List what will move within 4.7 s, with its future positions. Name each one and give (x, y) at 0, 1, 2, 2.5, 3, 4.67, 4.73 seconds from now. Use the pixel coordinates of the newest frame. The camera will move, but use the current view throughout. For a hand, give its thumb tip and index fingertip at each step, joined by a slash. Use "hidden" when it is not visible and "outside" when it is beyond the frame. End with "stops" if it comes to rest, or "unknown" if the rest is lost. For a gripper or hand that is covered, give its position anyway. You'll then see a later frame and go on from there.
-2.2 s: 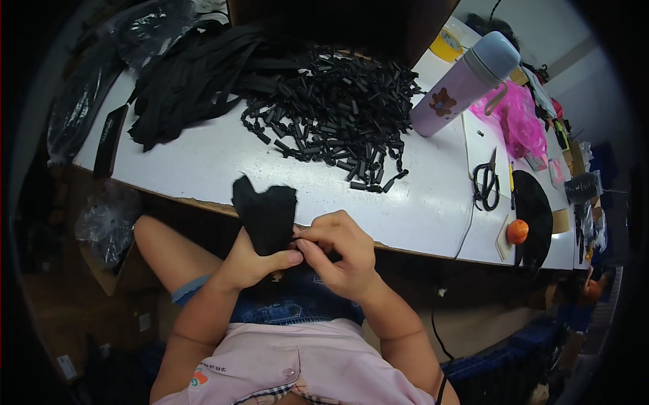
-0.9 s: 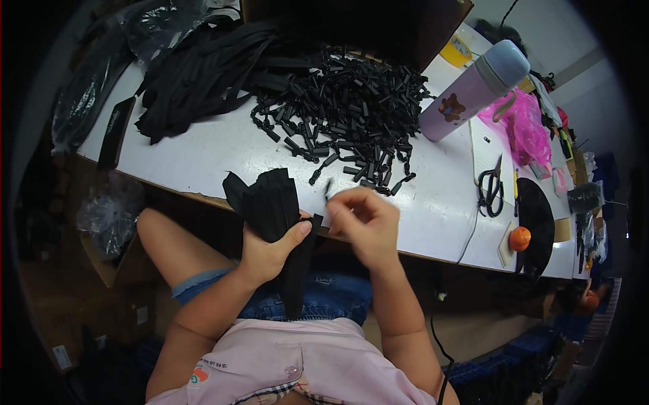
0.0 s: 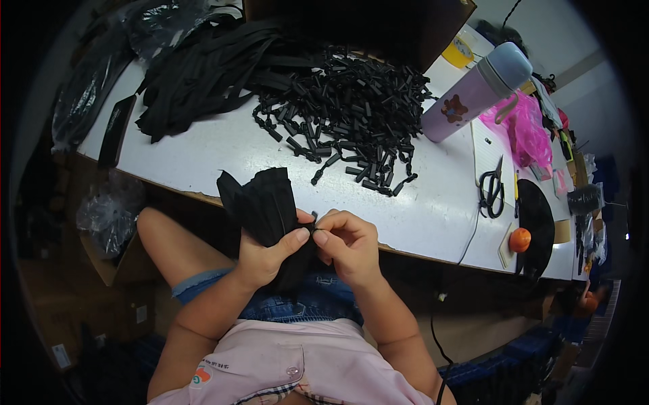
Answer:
black zipper slider with pull tab: (313, 220) (314, 235) hidden hidden hidden hidden hidden
black zipper slider with pull tab: (317, 176) (317, 176) (317, 176) (316, 182) (315, 208) (320, 232) (319, 229)
left hand: (305, 233)/(305, 218) (305, 235)/(305, 226) (305, 235)/(302, 225) (291, 222)/(290, 211) (307, 227)/(305, 215) (308, 233)/(311, 223) (304, 233)/(308, 224)
right hand: (319, 234)/(321, 228) (317, 240)/(321, 232) (315, 235)/(312, 233) (311, 187)/(318, 187) (318, 225)/(319, 215) (317, 239)/(316, 236) (318, 239)/(320, 233)

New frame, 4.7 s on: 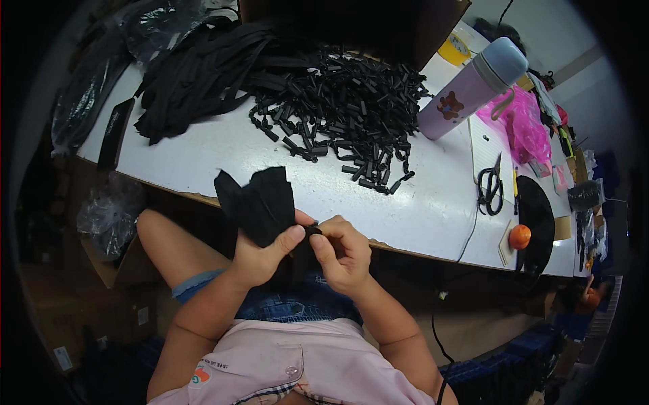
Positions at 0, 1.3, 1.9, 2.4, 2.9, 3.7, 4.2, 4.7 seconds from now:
bundle of black zipper strips: (262, 209) (273, 208) (284, 219) (284, 217) (274, 217) (274, 213) (274, 216) (263, 203)
black zipper slider with pull tab: (371, 185) (370, 185) (331, 213) (323, 216) (322, 220) (320, 213) (321, 234) hidden
left hand: (299, 232)/(303, 223) (303, 231)/(308, 224) (321, 236)/(319, 221) (317, 238)/(317, 220) (314, 231)/(312, 214) (312, 235)/(317, 221) (309, 236)/(314, 222) (298, 226)/(299, 219)
right hand: (313, 237)/(314, 232) (379, 195)/(384, 186) (333, 231)/(331, 224) (331, 235)/(326, 225) (322, 234)/(325, 219) (323, 233)/(324, 233) (320, 240)/(319, 235) (309, 248)/(311, 228)

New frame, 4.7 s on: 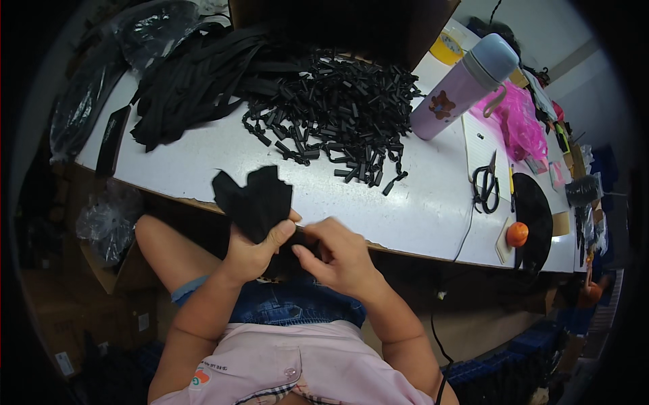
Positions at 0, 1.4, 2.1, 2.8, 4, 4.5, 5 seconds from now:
bundle of black zipper strips: (258, 207) (263, 207) (276, 210) (269, 213) (268, 219) (266, 219) (277, 215)
black zipper slider with pull tab: (391, 184) (395, 181) (382, 180) (308, 203) (315, 230) (311, 235) hidden
left hand: (292, 229)/(293, 222) (300, 225)/(301, 218) (311, 232)/(309, 219) (308, 234)/(306, 218) (306, 238)/(307, 220) (304, 237)/(304, 227) (305, 242)/(306, 219)
right hand: (303, 251)/(305, 230) (377, 203)/(377, 196) (386, 185)/(382, 179) (322, 233)/(319, 222) (317, 238)/(315, 235) (313, 244)/(317, 235) (305, 235)/(309, 211)

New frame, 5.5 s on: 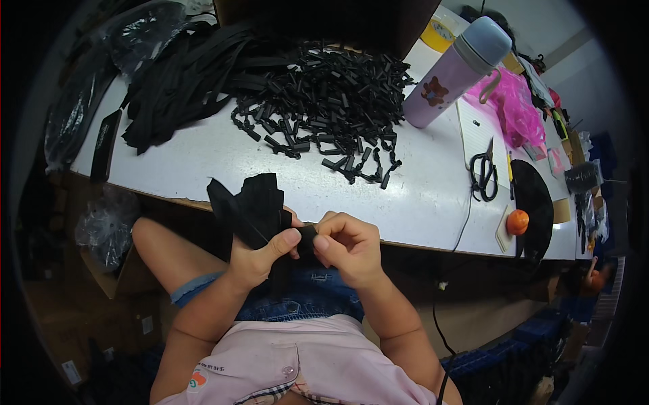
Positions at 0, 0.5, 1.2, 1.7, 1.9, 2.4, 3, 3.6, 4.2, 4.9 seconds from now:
bundle of black zipper strips: (255, 213) (259, 238) (268, 207) (269, 217) (273, 216) (253, 216) (256, 213) (257, 217) (265, 226) (265, 226)
black zipper slider with pull tab: hidden hidden hidden (312, 212) (313, 214) (311, 210) (306, 228) (307, 227) (308, 232) (315, 224)
left hand: (299, 238)/(293, 224) (303, 237)/(301, 228) (304, 226)/(303, 216) (307, 232)/(304, 214) (308, 233)/(304, 214) (296, 227)/(292, 210) (299, 233)/(298, 219) (299, 235)/(298, 217) (303, 250)/(298, 226) (306, 250)/(302, 228)
right hand: (320, 236)/(319, 238) (313, 232)/(311, 231) (363, 177)/(364, 171) (324, 227)/(320, 220) (320, 228)/(316, 221) (311, 230)/(313, 223) (310, 236)/(312, 235) (310, 235)/(307, 236) (314, 243)/(315, 231) (316, 248)/(316, 235)

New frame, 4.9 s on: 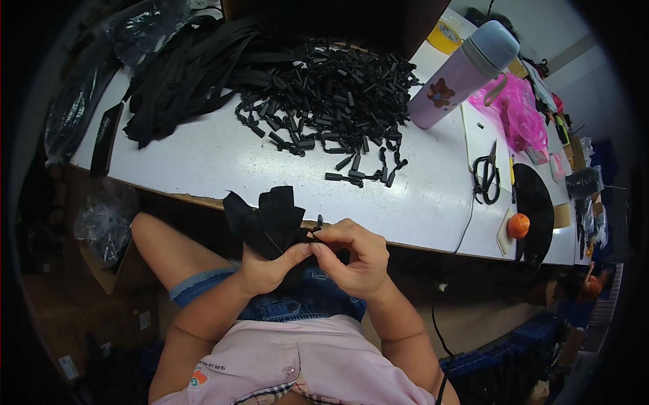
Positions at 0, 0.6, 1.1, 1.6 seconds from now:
bundle of black zipper strips: (269, 224) (269, 220) (264, 200) (259, 213)
left hand: (309, 249)/(305, 227) (309, 249)/(307, 227) (295, 223)/(290, 215) (304, 238)/(302, 223)
right hand: (319, 247)/(319, 234) (320, 247)/(320, 234) (309, 237)/(309, 214) (314, 238)/(310, 237)

